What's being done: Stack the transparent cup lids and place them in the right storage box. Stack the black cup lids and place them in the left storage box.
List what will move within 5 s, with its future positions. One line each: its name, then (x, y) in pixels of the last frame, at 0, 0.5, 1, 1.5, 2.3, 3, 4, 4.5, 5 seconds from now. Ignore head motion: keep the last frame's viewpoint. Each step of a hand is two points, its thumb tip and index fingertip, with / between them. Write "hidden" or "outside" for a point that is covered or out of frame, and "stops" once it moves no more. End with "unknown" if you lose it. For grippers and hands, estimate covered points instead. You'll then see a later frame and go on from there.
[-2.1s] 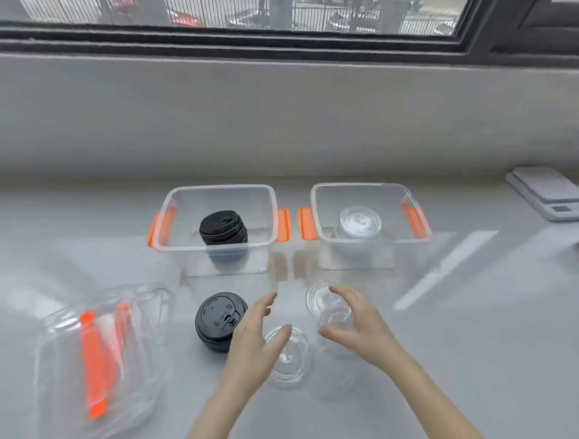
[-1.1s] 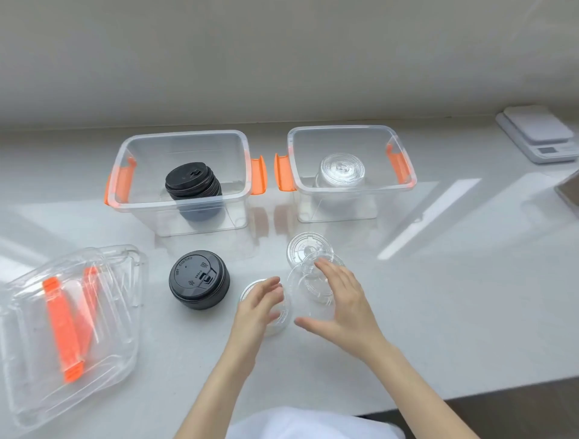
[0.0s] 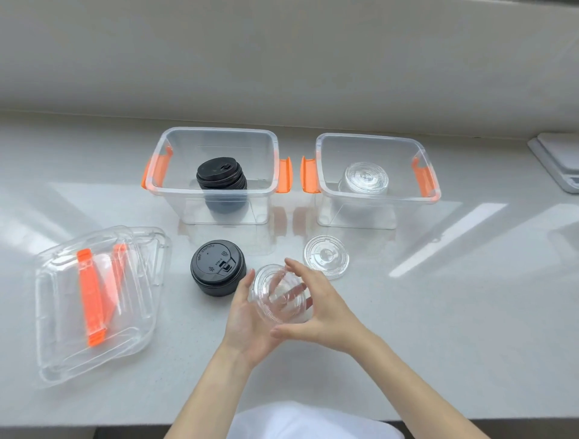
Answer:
transparent cup lid: (279, 294) (224, 331) (209, 336) (270, 315) (297, 277) (399, 157) (385, 148) hidden hidden
transparent cup lid: (279, 292) (241, 321) (234, 320) (278, 306) (291, 280) (367, 187) (365, 175) hidden hidden
transparent cup lid: (278, 301) (278, 301) (285, 278) (278, 302) (291, 278) (368, 185) (365, 174) hidden hidden
transparent cup lid: (326, 256) (326, 256) (326, 256) (326, 256) (304, 260) (368, 185) (363, 175) (367, 172) (368, 173)
left hand: (259, 267)/(291, 267) (228, 289)/(255, 290) (217, 289)/(250, 289) (265, 275)/(294, 283) (276, 249)/(309, 255) (357, 158)/(383, 170) (347, 178)/(351, 174) (354, 155)/(350, 148) (226, 221)/(229, 207)
right hand: (271, 334)/(284, 258) (277, 329)/(279, 268) (268, 309)/(288, 243) (291, 294)/(310, 248) (300, 296)/(314, 232) (389, 190)/(384, 183) (386, 168)/(388, 168) (383, 158)/(393, 152) (280, 214)/(271, 208)

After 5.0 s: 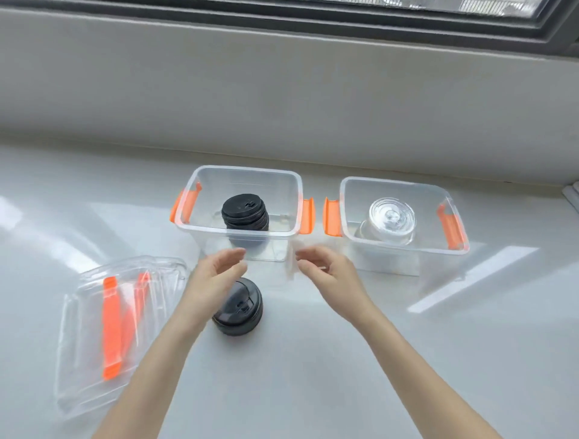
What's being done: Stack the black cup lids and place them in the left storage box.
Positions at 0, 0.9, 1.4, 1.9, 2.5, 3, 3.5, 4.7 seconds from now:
stack of black cup lids: (238, 306) (223, 263) (232, 181) (235, 194) (242, 196) (244, 196) (247, 200) (242, 200)
left hand: (246, 265)/(249, 250) (210, 268)/(207, 254) (227, 178)/(225, 183) (233, 190)/(226, 198) (237, 186)/(233, 194) (240, 185)/(235, 191) (245, 190)/(237, 195) (236, 194)/(236, 205)
right hand: (299, 262)/(291, 253) (240, 253)/(242, 245) (241, 164)/(244, 169) (242, 175)/(246, 186) (253, 182)/(255, 194) (256, 186)/(256, 199) (257, 195)/(254, 206) (252, 190)/(253, 200)

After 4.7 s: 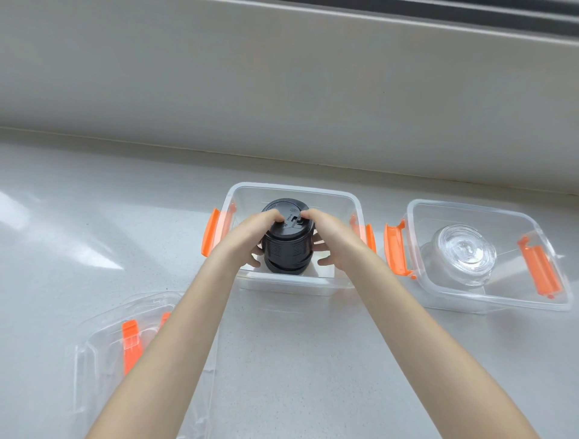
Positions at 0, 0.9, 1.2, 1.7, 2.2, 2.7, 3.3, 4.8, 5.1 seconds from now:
left hand: (283, 220)/(282, 232) (292, 225)/(279, 230) (291, 228)/(284, 236) (284, 221)/(283, 236) (292, 214)/(273, 212) (460, 236)/(473, 240) (444, 244)/(434, 239) (443, 234)/(433, 237) (459, 245)/(453, 229)
right hand: (301, 215)/(300, 225) (299, 220)/(302, 233) (301, 225)/(306, 236) (296, 223)/(298, 235) (310, 210)/(307, 214) (521, 223)/(503, 214) (482, 253)/(476, 258) (475, 240)/(472, 244) (485, 227)/(470, 212)

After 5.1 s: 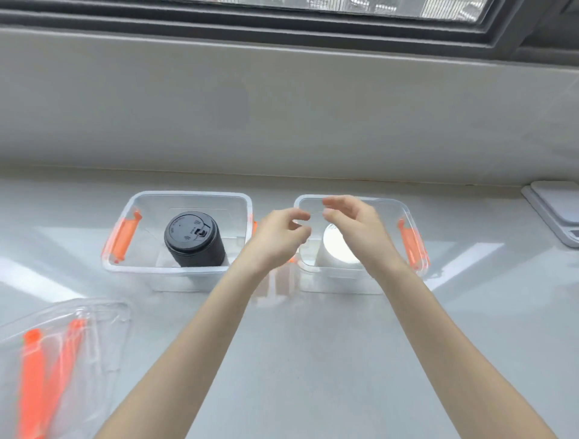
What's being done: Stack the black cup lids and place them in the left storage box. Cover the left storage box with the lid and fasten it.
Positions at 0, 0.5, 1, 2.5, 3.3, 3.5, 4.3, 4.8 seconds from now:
clear box lid with orange handle: (33, 385) (33, 385) (55, 384) (186, 226) (188, 229) (187, 228) (183, 229) (176, 228)
left hand: (308, 226)/(312, 214) (37, 344)/(35, 324) outside (113, 237)/(111, 224) (116, 227)/(122, 231) (116, 227)/(112, 228) (117, 237)/(113, 237) (105, 235)/(101, 252)
right hand: (326, 208)/(319, 198) (126, 335)/(116, 330) (83, 364)/(97, 344) (168, 257)/(163, 249) (245, 222)/(245, 209) (247, 225)/(248, 213) (229, 237)/(237, 246) (230, 235)/(238, 234)

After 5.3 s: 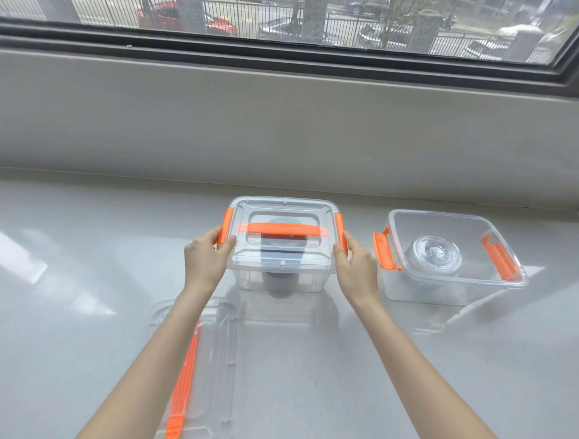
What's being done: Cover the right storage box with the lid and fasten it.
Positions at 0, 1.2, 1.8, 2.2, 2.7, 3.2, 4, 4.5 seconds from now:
clear box lid with orange handle: (187, 373) (222, 322) (456, 240) (491, 225) (468, 241) (455, 244) stops
left hand: (233, 234)/(226, 230) (160, 302)/(151, 291) (393, 193)/(407, 200) (439, 209)/(413, 199) (423, 246)/(420, 247) (421, 252)/(375, 238) (423, 250)/(421, 249) (410, 247)/(400, 242)
right hand: (337, 242)/(340, 236) (281, 306)/(275, 288) (521, 265)/(501, 239) (502, 263)/(487, 242) (472, 275)/(455, 258) (513, 257)/(523, 238) (516, 261)/(508, 250) (519, 262)/(502, 257)

